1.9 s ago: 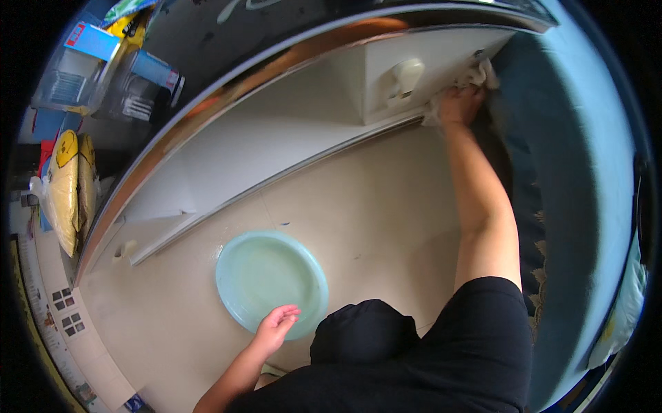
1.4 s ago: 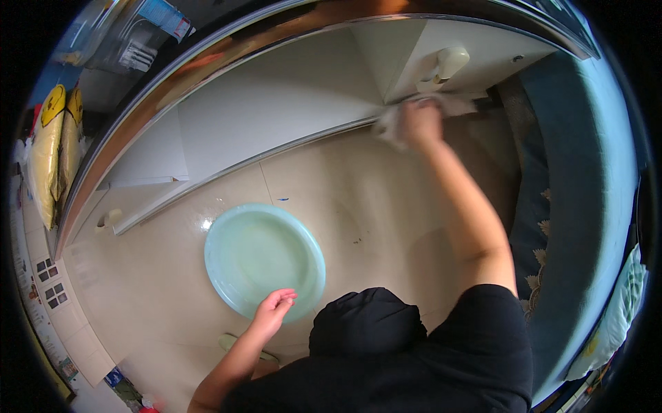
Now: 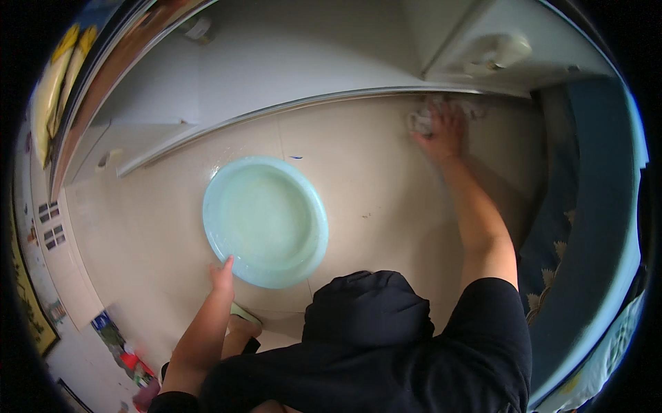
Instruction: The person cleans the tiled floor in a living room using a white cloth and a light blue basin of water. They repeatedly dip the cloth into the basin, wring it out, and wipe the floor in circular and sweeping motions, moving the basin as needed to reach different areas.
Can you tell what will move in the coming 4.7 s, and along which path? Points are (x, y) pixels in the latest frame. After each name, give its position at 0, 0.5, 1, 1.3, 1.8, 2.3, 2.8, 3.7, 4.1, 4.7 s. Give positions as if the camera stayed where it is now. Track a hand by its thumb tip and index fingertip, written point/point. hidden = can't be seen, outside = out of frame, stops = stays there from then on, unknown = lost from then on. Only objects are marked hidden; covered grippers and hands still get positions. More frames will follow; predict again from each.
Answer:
light blue plastic basin: (265, 222) (262, 226) (215, 267) (208, 273) (209, 271) (187, 280) stops
white cleaning cloth: (440, 116) (311, 134) (341, 145) (234, 144) (202, 217) (258, 276) (219, 192) (266, 161) (451, 184) (280, 315)
left hand: (231, 258)/(219, 257) (227, 258)/(224, 258) (198, 295)/(197, 295) (194, 304)/(195, 304) (194, 302)/(194, 304) (180, 278)/(169, 277) (258, 269)/(245, 251) (265, 279)/(241, 241) stops
right hand: (418, 134)/(431, 104) (329, 181)/(312, 156) (332, 165)/(342, 133) (216, 145)/(220, 114) (224, 238)/(207, 235) (257, 261)/(255, 255) (227, 199)/(216, 187) (267, 165)/(266, 151) (443, 180)/(456, 166) (286, 322)/(282, 313)

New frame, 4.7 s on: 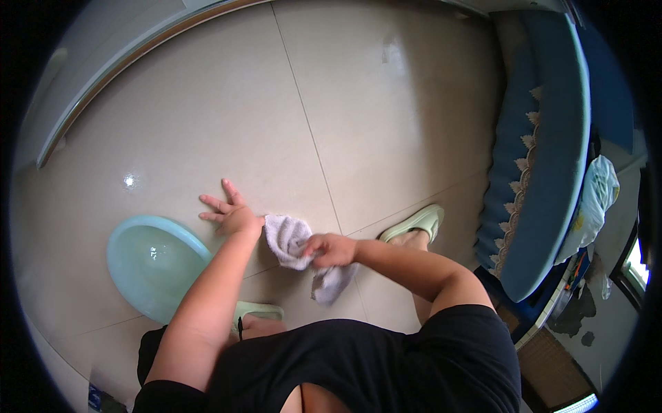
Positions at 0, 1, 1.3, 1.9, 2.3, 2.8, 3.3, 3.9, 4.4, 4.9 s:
white cleaning cloth: (306, 256) (408, 58) (464, 162) (469, 177) (371, 195) (480, 101) (374, 36) (396, 86) (261, 237) (387, 313)
left hand: (265, 218)/(222, 180) (279, 245)/(257, 230) (342, 191)/(328, 170) (361, 208)/(349, 191) (361, 180)/(351, 163) (351, 187)/(340, 177) (291, 255)/(278, 248) (205, 360)/(192, 350) (178, 306)/(170, 293) (223, 280)/(219, 264)
right hand: (318, 260)/(307, 252) (409, 72)/(409, 56) (476, 150)/(476, 147) (457, 177)/(470, 166) (374, 222)/(363, 218) (477, 108)/(485, 98) (373, 65)/(366, 43) (404, 107)/(401, 81) (269, 253)/(249, 253) (422, 332)/(412, 312)

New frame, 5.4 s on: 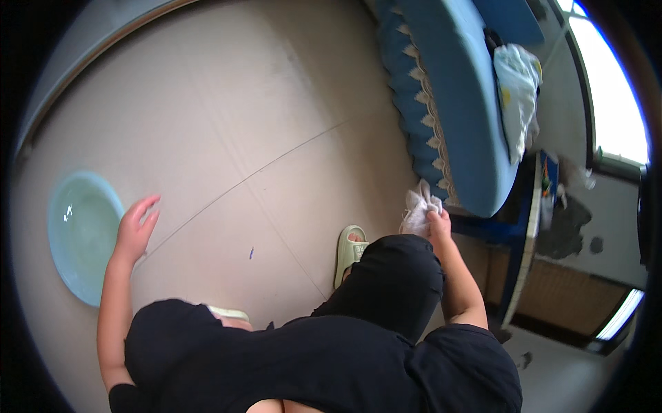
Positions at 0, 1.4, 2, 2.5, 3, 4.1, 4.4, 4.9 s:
white cleaning cloth: (420, 210) (273, 132) (312, 120) (315, 97) (401, 208) (242, 224) (249, 244) (221, 156)
left hand: (154, 214)/(156, 198) (297, 242)/(287, 227) (299, 248)/(295, 236) (308, 246)/(302, 235) (331, 233)/(328, 223) (183, 384)/(170, 375) (186, 377)/(177, 367) (164, 373)/(157, 363)
right hand: (428, 212)/(431, 205) (265, 145)/(254, 134) (329, 99)/(327, 92) (315, 100)/(317, 83) (402, 212)/(409, 202) (257, 236)/(245, 234) (246, 228)/(237, 224) (221, 177)/(218, 165)

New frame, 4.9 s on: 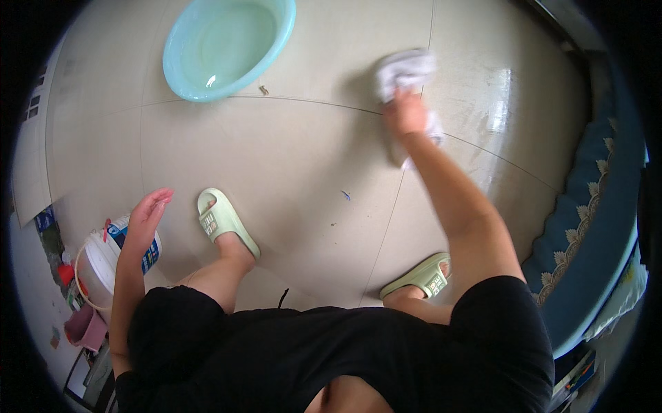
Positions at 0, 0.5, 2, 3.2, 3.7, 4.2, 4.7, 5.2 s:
white cleaning cloth: (408, 93) (451, 149) (429, 198) (487, 304) (378, 285) (428, 261) (478, 312) (499, 308)
left hand: (162, 205)/(167, 192) (185, 153)/(194, 142) (326, 182)/(369, 144) (369, 258)/(372, 238) (396, 280)/(404, 262) (404, 290)/(411, 276) (433, 302)/(439, 290) (424, 301)/(429, 287)
right hand: (392, 109)/(397, 98) (464, 159)/(464, 149) (400, 213)/(433, 187) (483, 297)/(493, 295) (388, 292)/(382, 273) (430, 266)/(436, 253) (469, 306)/(481, 308) (509, 299)/(514, 304)

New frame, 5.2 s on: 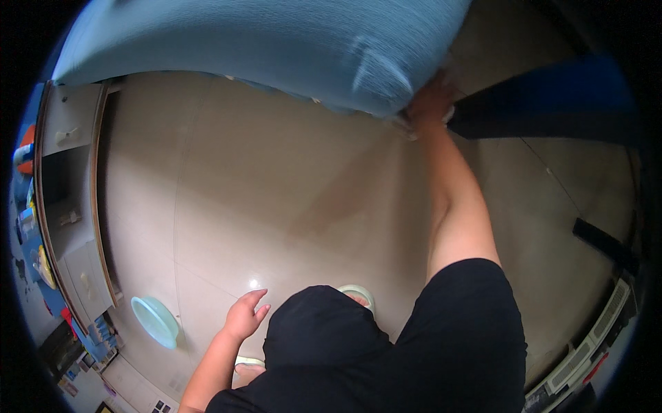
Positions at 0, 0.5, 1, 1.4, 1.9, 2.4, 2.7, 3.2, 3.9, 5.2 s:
light blue plastic basin: (155, 321) (155, 321) (155, 321) (155, 321) (155, 321) (155, 321) (155, 321) (159, 317) (162, 313) (165, 312)
white cleaning cloth: (432, 105) (498, 177) (295, 245) (305, 191) (204, 172) (260, 346) (234, 255) (183, 261) (251, 338) (261, 345)
left hand: (268, 306)/(264, 290) (271, 292)/(269, 276) (276, 301)/(273, 286) (237, 320)/(234, 309) (216, 383)/(212, 377) (209, 382)/(212, 376) (189, 363)/(192, 357) (178, 336)/(182, 333) (175, 342)/(179, 337) (180, 337)/(183, 335)
right hand: (415, 85)/(430, 72) (490, 170)/(503, 169) (304, 273)/(292, 261) (316, 198)/(303, 179) (222, 192)/(208, 182) (264, 339)/(253, 337) (240, 258)/(227, 235) (190, 265)/(175, 252) (260, 352)/(251, 351) (267, 344)/(259, 334)

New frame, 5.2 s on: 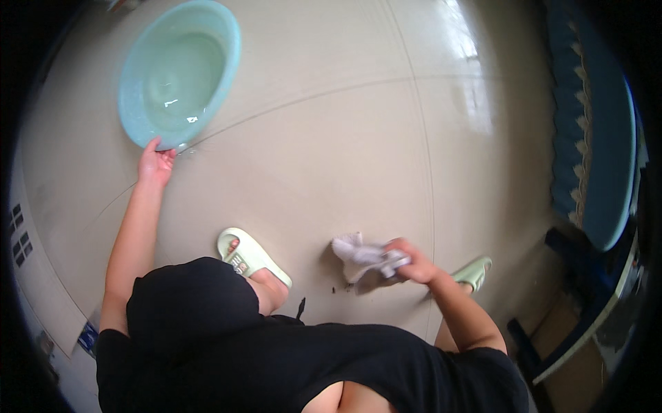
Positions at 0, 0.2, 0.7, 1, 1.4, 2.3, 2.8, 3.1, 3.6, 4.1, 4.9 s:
light blue plastic basin: (180, 75) (178, 85) (174, 102) (169, 108) (171, 105) (226, 117) (264, 138) (255, 138) stops
white cleaning cloth: (367, 262) (444, 175) (374, 34) (280, 98) (360, 270) (282, 153) (247, 136) (255, 125) (260, 130) (256, 136) (252, 127)
left hand: (157, 136)/(162, 138) (152, 146)/(155, 147) (139, 163)/(141, 165) (136, 164)/(139, 165) (146, 159)/(144, 159) (197, 186)/(194, 171) (216, 191)/(210, 177) (224, 168)/(217, 132) (251, 163)/(256, 124) (225, 134)/(230, 129) (234, 131)/(228, 108)
right hand: (399, 268)/(389, 249) (460, 197)/(463, 179) (366, 40)/(380, 21) (270, 121)/(246, 104) (360, 288)/(346, 284) (345, 149)/(307, 119) (286, 185)/(260, 163) (287, 166)/(268, 131) (296, 153)/(280, 140) (286, 159)/(296, 131) (283, 135)/(282, 109)

